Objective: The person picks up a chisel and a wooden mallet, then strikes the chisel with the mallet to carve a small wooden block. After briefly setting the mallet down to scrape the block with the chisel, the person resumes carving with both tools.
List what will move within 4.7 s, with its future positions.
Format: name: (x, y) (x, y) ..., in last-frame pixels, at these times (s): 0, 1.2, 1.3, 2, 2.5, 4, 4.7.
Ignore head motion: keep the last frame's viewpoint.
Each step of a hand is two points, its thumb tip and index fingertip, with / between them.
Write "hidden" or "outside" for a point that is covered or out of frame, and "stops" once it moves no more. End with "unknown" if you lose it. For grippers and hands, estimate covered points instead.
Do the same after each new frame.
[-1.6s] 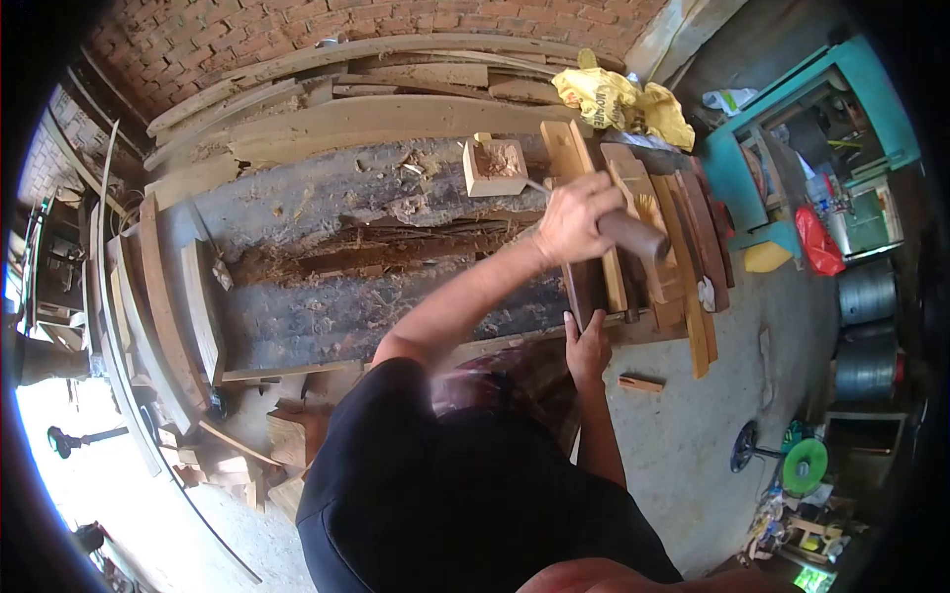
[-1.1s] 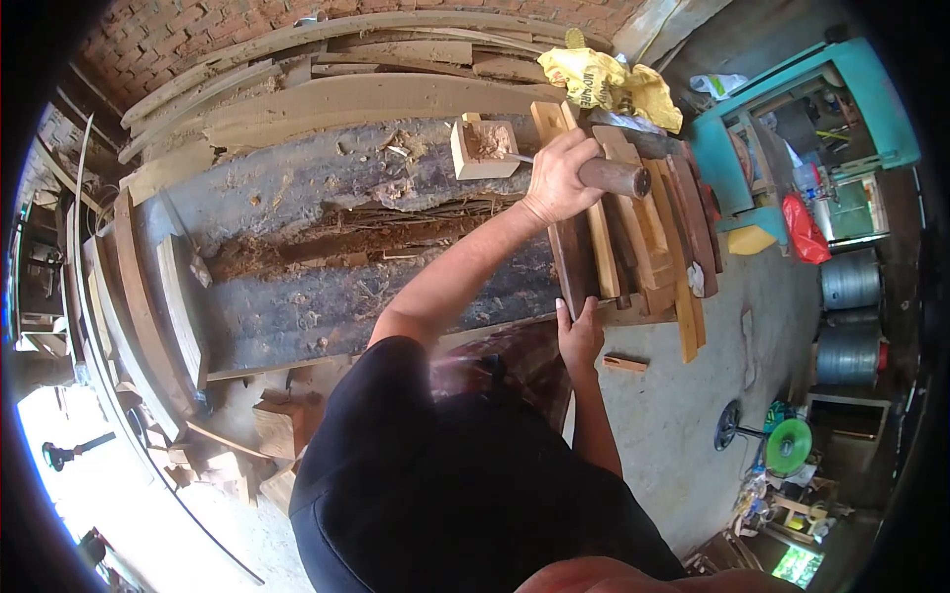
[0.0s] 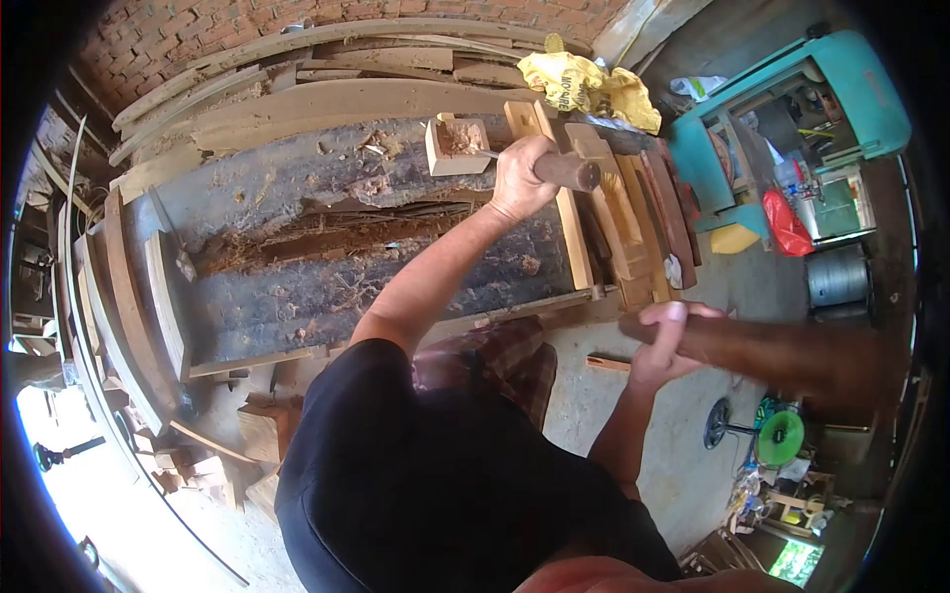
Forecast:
wooden-handled chisel: (540, 166) (529, 194) (525, 190) (530, 200) (489, 179) (525, 167) (530, 191)
wooden mallet: (764, 356) (606, 268) (638, 278) (608, 307) (607, 321) (586, 223) (635, 333)
left hand: (568, 164)/(552, 157) (557, 207)/(542, 184) (556, 202)/(543, 184) (557, 213)/(540, 192) (526, 173)/(508, 164) (548, 166)/(533, 158) (547, 194)/(539, 178)
right hand: (666, 297)/(696, 295) (565, 325)/(589, 312) (573, 333)/(596, 320) (551, 354)/(574, 342) (555, 365)/(578, 351) (559, 289)/(587, 269) (566, 363)/(595, 346)

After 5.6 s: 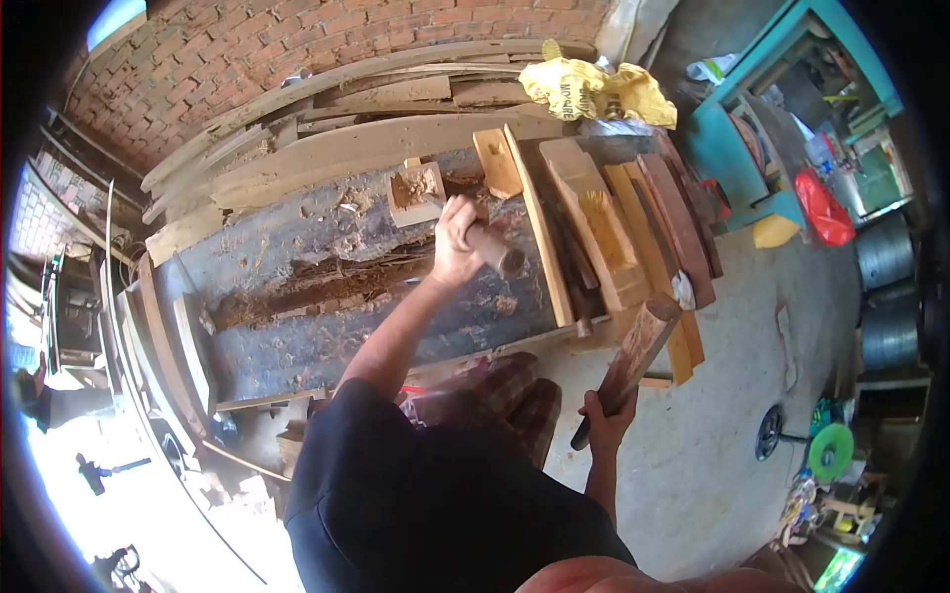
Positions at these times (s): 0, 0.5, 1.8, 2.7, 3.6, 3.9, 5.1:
wooden-handled chisel: (473, 234) (505, 215) (493, 213) (493, 196) (475, 191) (470, 200) (488, 205)
wooden mallet: (631, 363) (671, 327) (575, 243) (636, 253) (687, 231) (750, 222) (658, 218)
left hand: (503, 229)/(484, 218) (528, 207)/(515, 193) (515, 206)/(495, 196) (523, 184)/(500, 174) (492, 190)/(478, 178) (488, 201)/(474, 186) (507, 210)/(499, 191)
right hand: (587, 393)/(614, 377) (640, 381)/(653, 355) (569, 302)/(588, 274) (601, 313)/(621, 282) (573, 281)/(603, 227) (604, 284)/(641, 245) (617, 293)/(638, 258)

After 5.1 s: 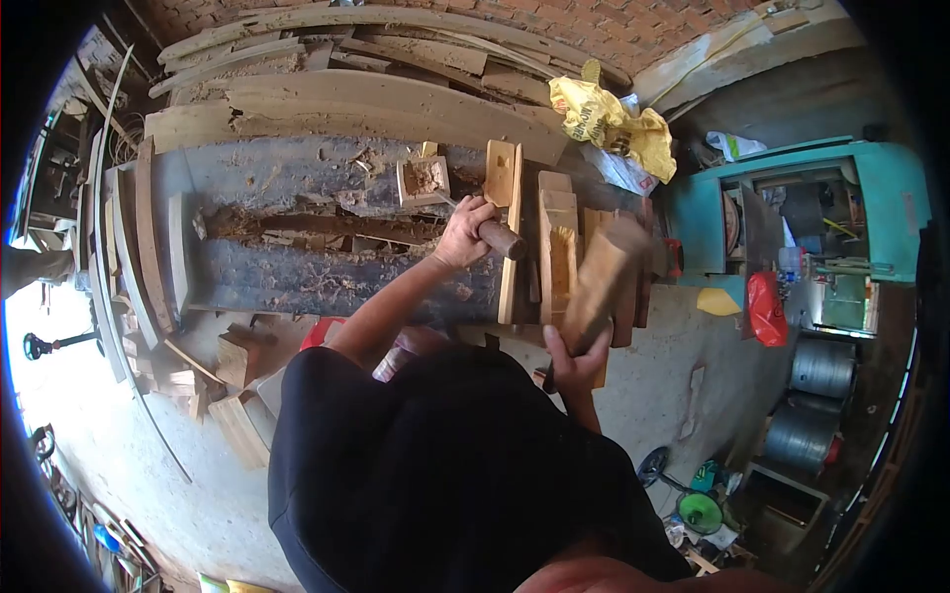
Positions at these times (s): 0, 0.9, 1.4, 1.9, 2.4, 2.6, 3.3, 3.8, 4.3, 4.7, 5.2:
wooden-handled chisel: (484, 227) (444, 221) (410, 205) (424, 211) (489, 271) (498, 249) (484, 224) (486, 223) (489, 229) (484, 242) (483, 246)
wooden mallet: (597, 294) (568, 298) (557, 290) (553, 317) (526, 360) (522, 353) (534, 327) (586, 311) (654, 389) (624, 393) (520, 293)
left hand: (496, 236)/(496, 221) (450, 224)/(458, 211) (416, 218)/(435, 189) (430, 216)/(443, 198) (496, 278)/(508, 264) (499, 261)/(517, 243) (503, 237)/(498, 217) (503, 226)/(495, 212) (508, 234)/(497, 220) (506, 245)/(498, 230) (502, 254)/(492, 236)
right hand: (548, 331)/(572, 312) (536, 333)/(563, 309) (526, 325)/(546, 320) (526, 345)/(550, 338) (508, 388)/(527, 376) (498, 384)/(518, 374) (499, 353)/(527, 345) (534, 339)/(567, 328) (554, 346)/(591, 331) (530, 356)/(558, 335) (501, 329)/(523, 315)

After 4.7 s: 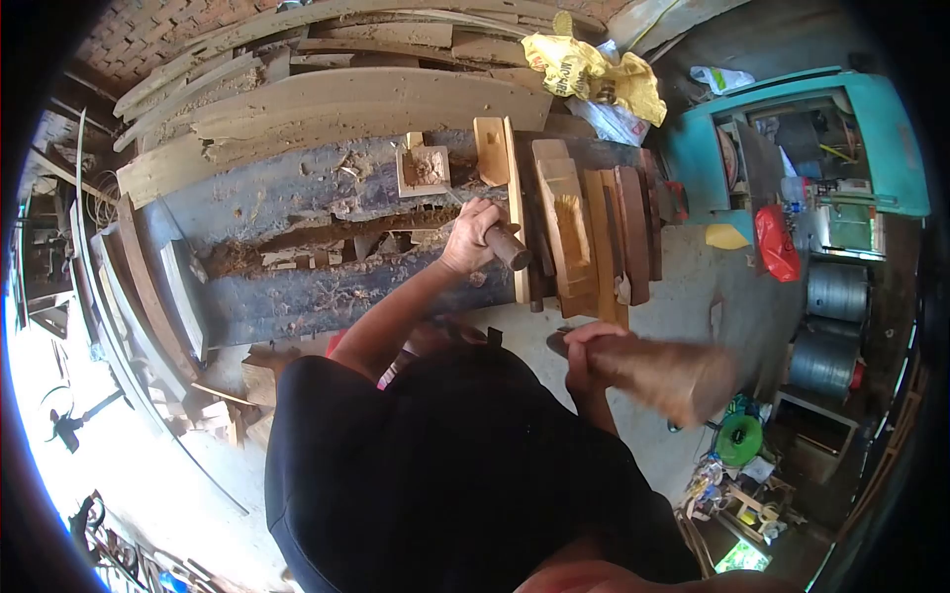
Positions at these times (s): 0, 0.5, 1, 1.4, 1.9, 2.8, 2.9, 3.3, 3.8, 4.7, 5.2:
wooden-handled chisel: (491, 234) (491, 237) (488, 231) (485, 233) (484, 235) (420, 126) (422, 137) (380, 140) (454, 213) (448, 220) (386, 202)
wooden mallet: (653, 371) (536, 279) (589, 285) (601, 306) (601, 340) (551, 262) (557, 259) (553, 266) (648, 315) (519, 237) (484, 251)
left hand: (514, 233)/(504, 220) (511, 242)/(499, 227) (503, 233)/(496, 218) (502, 230)/(495, 219) (496, 235)/(493, 221) (456, 127)/(445, 128) (457, 138)/(446, 144) (401, 120)/(403, 135) (478, 216)/(465, 206) (462, 232)/(458, 211) (411, 204)/(394, 198)
right hand: (558, 347)/(582, 320) (523, 318)/(543, 301) (549, 317)/(573, 299) (563, 341)/(593, 315) (534, 327)/(557, 302) (524, 303)/(549, 283) (528, 305)/(549, 285) (527, 308)/(548, 287) (562, 310)/(583, 294) (514, 281)/(545, 256) (483, 296)/(500, 279)

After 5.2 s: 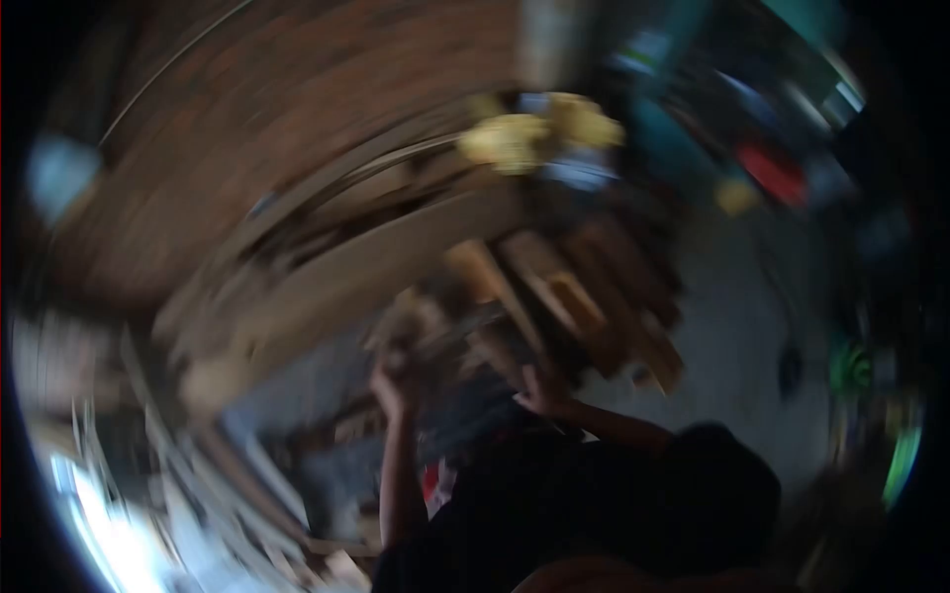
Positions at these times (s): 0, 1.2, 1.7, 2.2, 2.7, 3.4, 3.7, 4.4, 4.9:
wooden-handled chisel: (395, 363) (384, 355) (377, 348) (383, 340) (479, 393) (466, 370) (468, 380) (472, 375) (468, 367)
wooden mallet: (502, 360) (505, 373) (505, 373) (506, 372) (525, 393) (519, 407) (514, 415) (510, 416) (536, 433)
left hand: (414, 357)/(400, 356) (405, 333)/(390, 335) (399, 334)/(380, 320) (408, 329)/(392, 329) (487, 391)/(484, 383) (482, 371)/(472, 364) (485, 378)/(472, 373) (483, 375)/(480, 372) (483, 365)/(478, 364)
right hand: (517, 397)/(525, 376) (516, 407)/(526, 375) (513, 405)/(525, 376) (511, 402)/(526, 381) (514, 409)/(539, 390) (505, 439)/(519, 433) (497, 447)/(522, 434) (492, 447)/(516, 433) (511, 464)/(540, 449)

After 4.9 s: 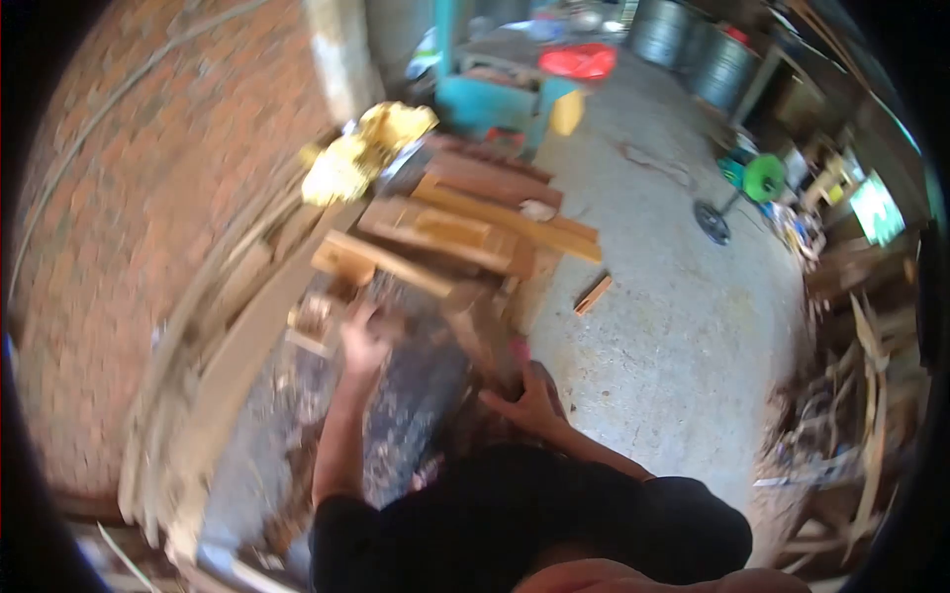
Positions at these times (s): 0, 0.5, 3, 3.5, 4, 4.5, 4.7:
wooden mallet: (487, 345) (590, 372) (421, 362) (458, 331) (511, 342) (444, 344) (514, 321)
right hand: (485, 396)/(506, 364) (490, 392)/(501, 357) (444, 405)/(452, 374) (454, 386)/(471, 353) (490, 396)/(504, 370) (447, 392)/(457, 362) (468, 384)/(478, 358)

